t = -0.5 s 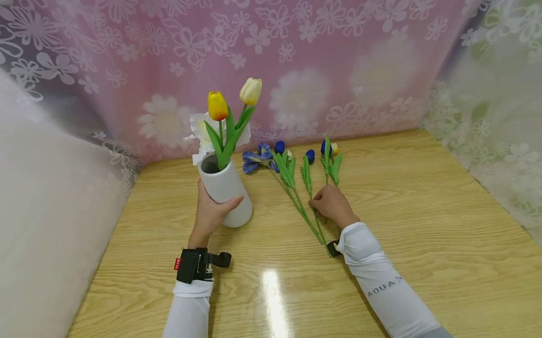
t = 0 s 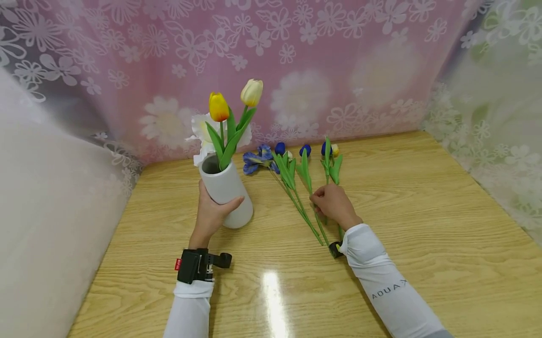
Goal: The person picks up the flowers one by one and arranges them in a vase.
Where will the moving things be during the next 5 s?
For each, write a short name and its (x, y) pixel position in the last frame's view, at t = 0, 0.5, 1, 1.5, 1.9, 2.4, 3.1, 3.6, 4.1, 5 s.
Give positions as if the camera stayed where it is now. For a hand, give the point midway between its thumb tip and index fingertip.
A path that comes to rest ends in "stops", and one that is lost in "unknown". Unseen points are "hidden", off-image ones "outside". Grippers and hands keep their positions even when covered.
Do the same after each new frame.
blue tulip: (309, 188) (309, 161) (307, 131) (323, 94) (330, 84) (307, 84) (258, 95) (251, 111) (246, 118) (248, 121)
right hand: (314, 199) (311, 178) (307, 157) (303, 134) (293, 123) (270, 126) (242, 139) (236, 149) (235, 163) (265, 182)

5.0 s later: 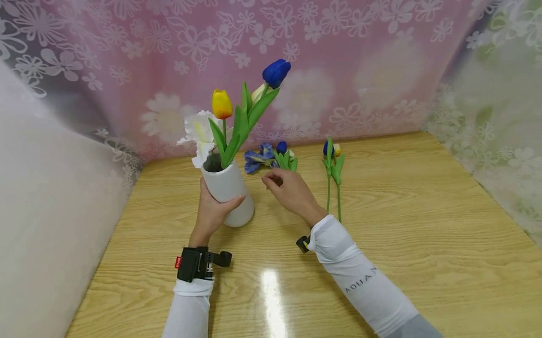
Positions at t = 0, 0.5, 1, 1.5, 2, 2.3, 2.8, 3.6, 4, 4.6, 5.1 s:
blue tulip with a small tag: (329, 173) (329, 173) (329, 173) (329, 173) (330, 175) (330, 175) (329, 165) (331, 103) (323, 97) (310, 89) (298, 86)
right hand: (267, 181) (292, 179) (313, 179) (327, 182) (332, 187) (330, 192) (331, 182) (314, 138) (305, 132) (294, 129) (275, 128)

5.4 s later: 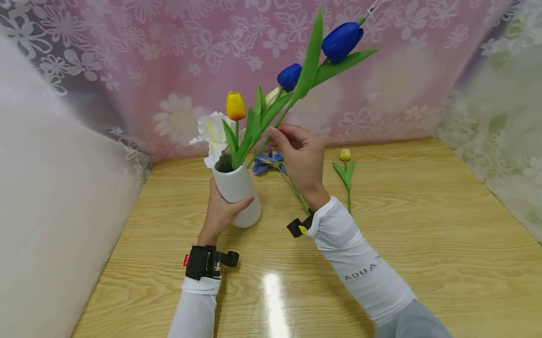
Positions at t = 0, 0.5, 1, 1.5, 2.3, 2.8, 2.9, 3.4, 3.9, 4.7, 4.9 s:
blue tulip with a small tag: (299, 93) (286, 90) (284, 87) (264, 94) (243, 147) stops
pale yellow tulip: (349, 189) (349, 189) (349, 189) (349, 189) (349, 189) (349, 189) (349, 189) (349, 189) (349, 189) (360, 190) (360, 190)
right hand: (274, 132) (265, 130) (261, 125) (251, 130) (249, 168) (278, 182) (283, 181) (316, 179) (338, 183) (354, 197) (353, 200)

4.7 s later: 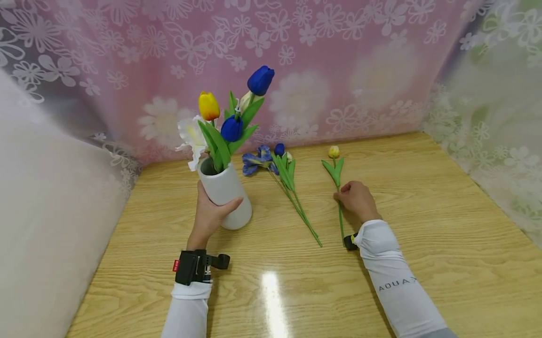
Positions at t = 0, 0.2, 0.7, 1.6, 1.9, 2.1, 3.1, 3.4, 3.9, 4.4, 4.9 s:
pale yellow tulip: (339, 188) (339, 188) (340, 186) (347, 135) (349, 124) (351, 113) (322, 94) (302, 94) (292, 91) (285, 89) (257, 92)
right hand: (342, 193) (342, 196) (343, 195) (339, 160) (337, 150) (334, 141) (303, 127) (284, 127) (273, 121) (265, 118) (244, 129)

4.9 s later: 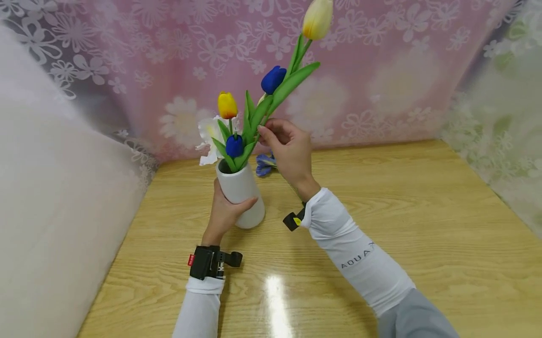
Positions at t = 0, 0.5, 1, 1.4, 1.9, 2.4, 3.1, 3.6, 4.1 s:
pale yellow tulip: (279, 95) (260, 113) (259, 129) stops
white tulip: (309, 191) (309, 191) (309, 191) (309, 191) (309, 191) (309, 191) (308, 190) (317, 170) (328, 138)
right hand: (265, 130) (250, 145) (249, 166) (270, 181) (300, 186) (311, 191) (314, 199) (321, 181) (326, 159)

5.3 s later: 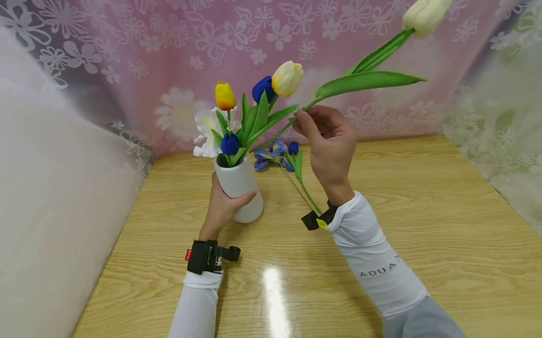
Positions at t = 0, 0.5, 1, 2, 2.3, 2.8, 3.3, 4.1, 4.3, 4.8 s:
white tulip: (330, 91) (313, 91) (295, 94) (272, 109) (266, 124) (265, 136) stops
right hand: (304, 116) (287, 119) (274, 125) (257, 142) (252, 151) (256, 161) (278, 167) (309, 183) (311, 190) (313, 197)

